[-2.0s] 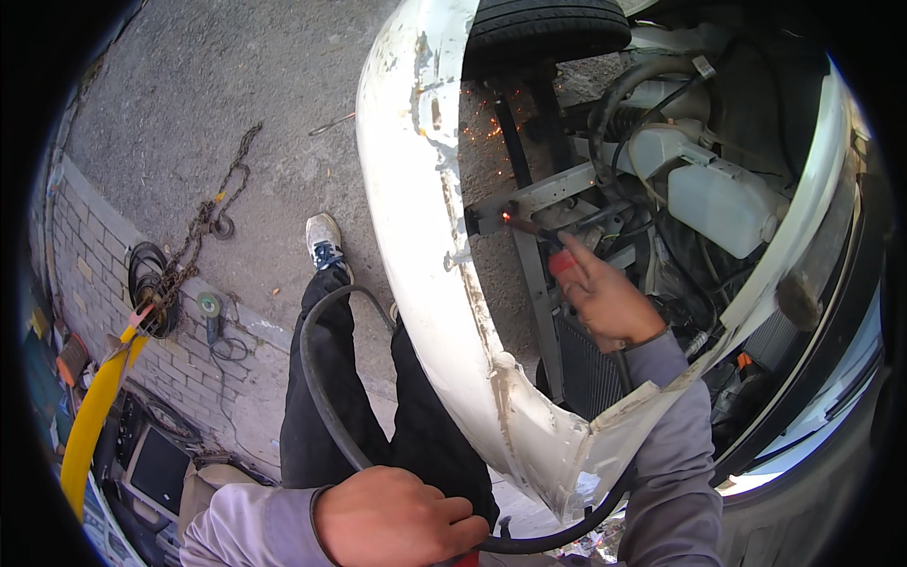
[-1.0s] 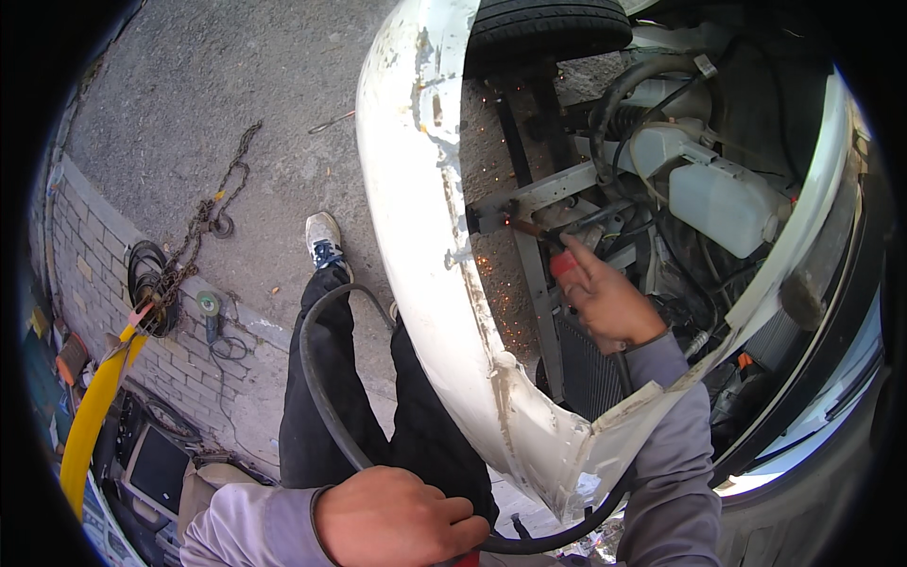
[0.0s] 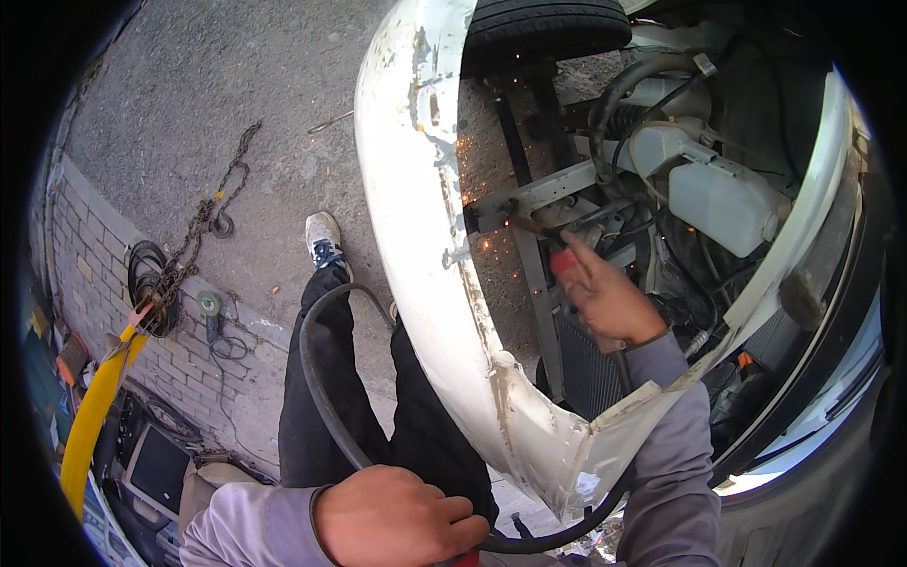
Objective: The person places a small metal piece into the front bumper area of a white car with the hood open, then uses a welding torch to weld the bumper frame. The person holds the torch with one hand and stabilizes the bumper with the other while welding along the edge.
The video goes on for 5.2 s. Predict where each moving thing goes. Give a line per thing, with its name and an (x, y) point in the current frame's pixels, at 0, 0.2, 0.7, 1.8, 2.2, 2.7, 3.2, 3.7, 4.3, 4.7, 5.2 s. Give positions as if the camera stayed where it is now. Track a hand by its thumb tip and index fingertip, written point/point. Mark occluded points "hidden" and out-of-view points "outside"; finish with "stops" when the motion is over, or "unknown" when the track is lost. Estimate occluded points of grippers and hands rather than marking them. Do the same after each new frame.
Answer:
red-handled welding torch: (561, 261) (559, 262) (557, 260) (556, 251) (555, 280) (558, 257) (564, 241) (554, 262) (574, 255) (568, 266) (559, 260)
black welding cable: (330, 420) (330, 420) (330, 419) (331, 423) (323, 422) (326, 421) (325, 419) (322, 418) (313, 411) stops
left hand: (451, 543)/(465, 527) (449, 543)/(464, 527) (450, 542)/(468, 527) (450, 547)/(465, 531) (442, 550)/(459, 533) (444, 548)/(461, 532) (444, 549)/(469, 529) (438, 548)/(467, 527) (429, 548)/(463, 527) (423, 547)/(459, 527) (423, 551)/(460, 530)
right hand: (572, 290)/(565, 235) (569, 289)/(563, 238) (567, 289)/(559, 238) (567, 282)/(566, 225) (565, 296)/(560, 242) (571, 276)/(573, 218) (567, 274)/(571, 217) (566, 282)/(561, 231) (578, 286)/(582, 238) (576, 288)/(576, 244) (558, 286)/(560, 234)

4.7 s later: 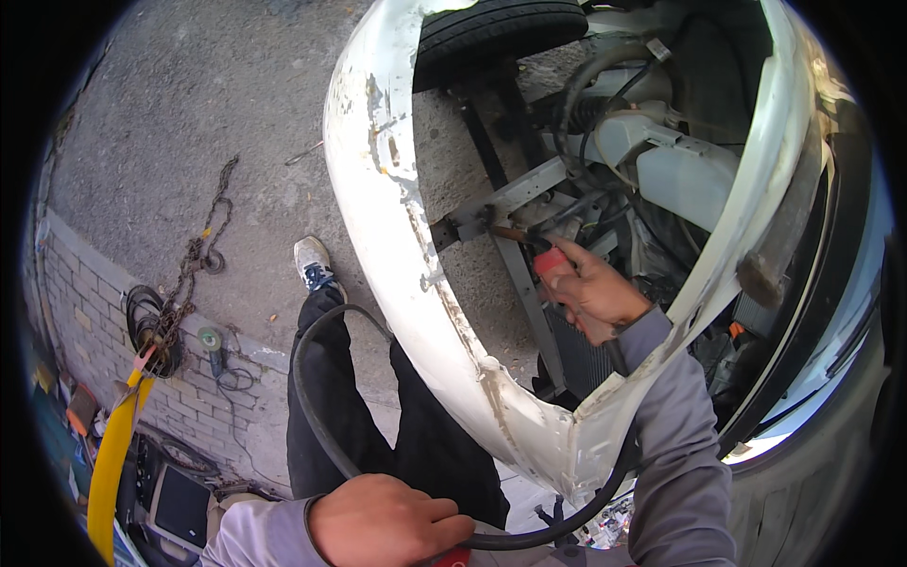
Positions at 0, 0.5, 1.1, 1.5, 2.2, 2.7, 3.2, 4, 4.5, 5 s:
right hand: (559, 283)/(555, 240) (541, 283)/(538, 233) (547, 281)/(543, 233) (544, 283)/(535, 234) (548, 280)/(541, 231) (545, 281)/(536, 233) (546, 281)/(536, 232) (542, 277)/(536, 223) (547, 277)/(541, 230) (546, 278)/(534, 230)

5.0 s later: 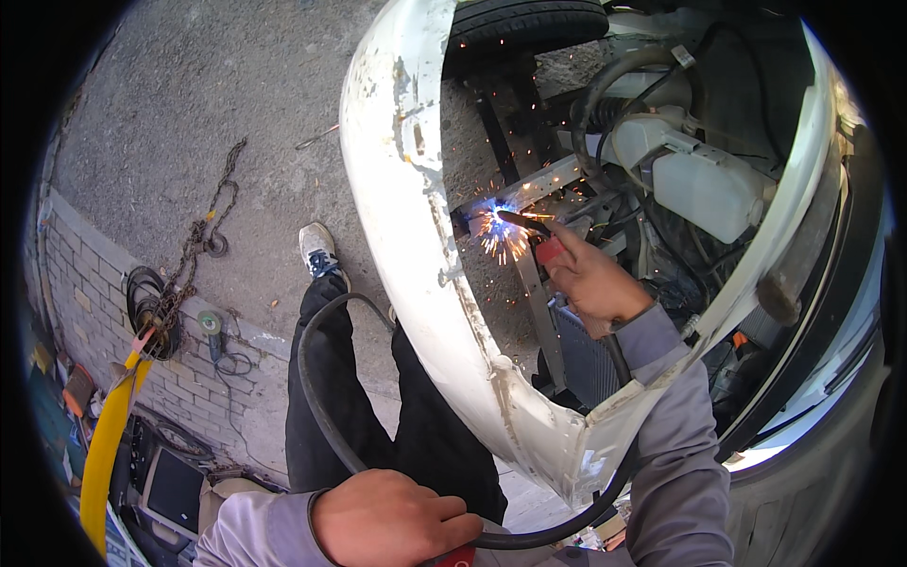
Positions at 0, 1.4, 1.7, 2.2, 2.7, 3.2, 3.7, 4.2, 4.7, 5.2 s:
red-handled welding torch: (550, 251) (559, 241) (622, 275) (646, 341) (665, 501) outside (451, 468) (410, 450) (401, 501) (412, 513)
black welding cable: (325, 425) (317, 419) (287, 404) (249, 392) (237, 443) (210, 472) (186, 416) (174, 416) (163, 417) (164, 406)
left hand: (444, 543)/(473, 521) (443, 547)/(470, 525) (398, 553)/(425, 533) (327, 523)/(340, 503) (283, 531)/(292, 524) (204, 472)/(210, 467) (161, 397)/(166, 389) (158, 393)/(163, 388) (147, 385)/(154, 380) (144, 369)/(150, 364)
right hand: (555, 276)/(545, 228) (566, 264)/(565, 212) (622, 291)/(628, 248) (656, 355)/(658, 321) (660, 518)/(694, 487) outside (395, 488)/(508, 458) (385, 484)/(505, 445) (386, 550)/(468, 468) (401, 550)/(461, 479)

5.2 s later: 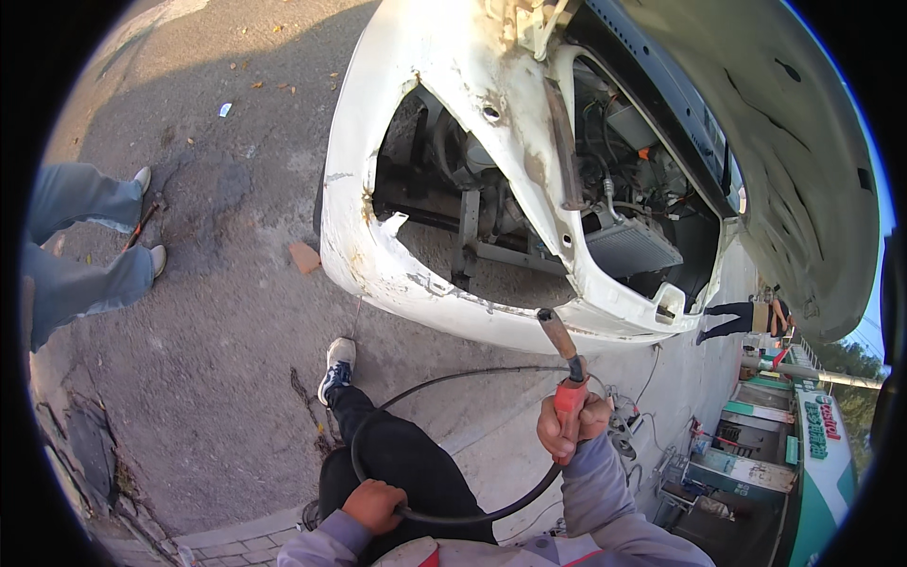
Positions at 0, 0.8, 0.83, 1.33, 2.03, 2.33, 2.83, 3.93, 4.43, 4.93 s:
red-handled welding torch: (570, 395) (501, 336) (495, 336) (435, 346) (492, 282) (486, 287) (489, 308) (483, 324) (482, 317) (480, 312)
black welding cable: (429, 519) (346, 489) (341, 489) (268, 467) (391, 427) (431, 406) (408, 355) (384, 351) (386, 359) (390, 362)
left hand: (400, 515)/(400, 509) (349, 480)/(336, 476) (343, 480)/(331, 476) (278, 474)/(267, 466) (368, 443)/(369, 456) (415, 423)/(410, 446) (389, 367)/(379, 395) (355, 357)/(338, 364) (359, 368)/(341, 375) (364, 370)/(347, 381)
right hand: (585, 417)/(568, 363) (483, 362)/(532, 315) (475, 363)/(527, 316) (409, 362)/(479, 334) (488, 259)/(496, 251) (481, 262)/(480, 261) (489, 286)/(486, 291) (477, 300)/(472, 308) (476, 291)/(473, 300) (473, 289)/(470, 296)

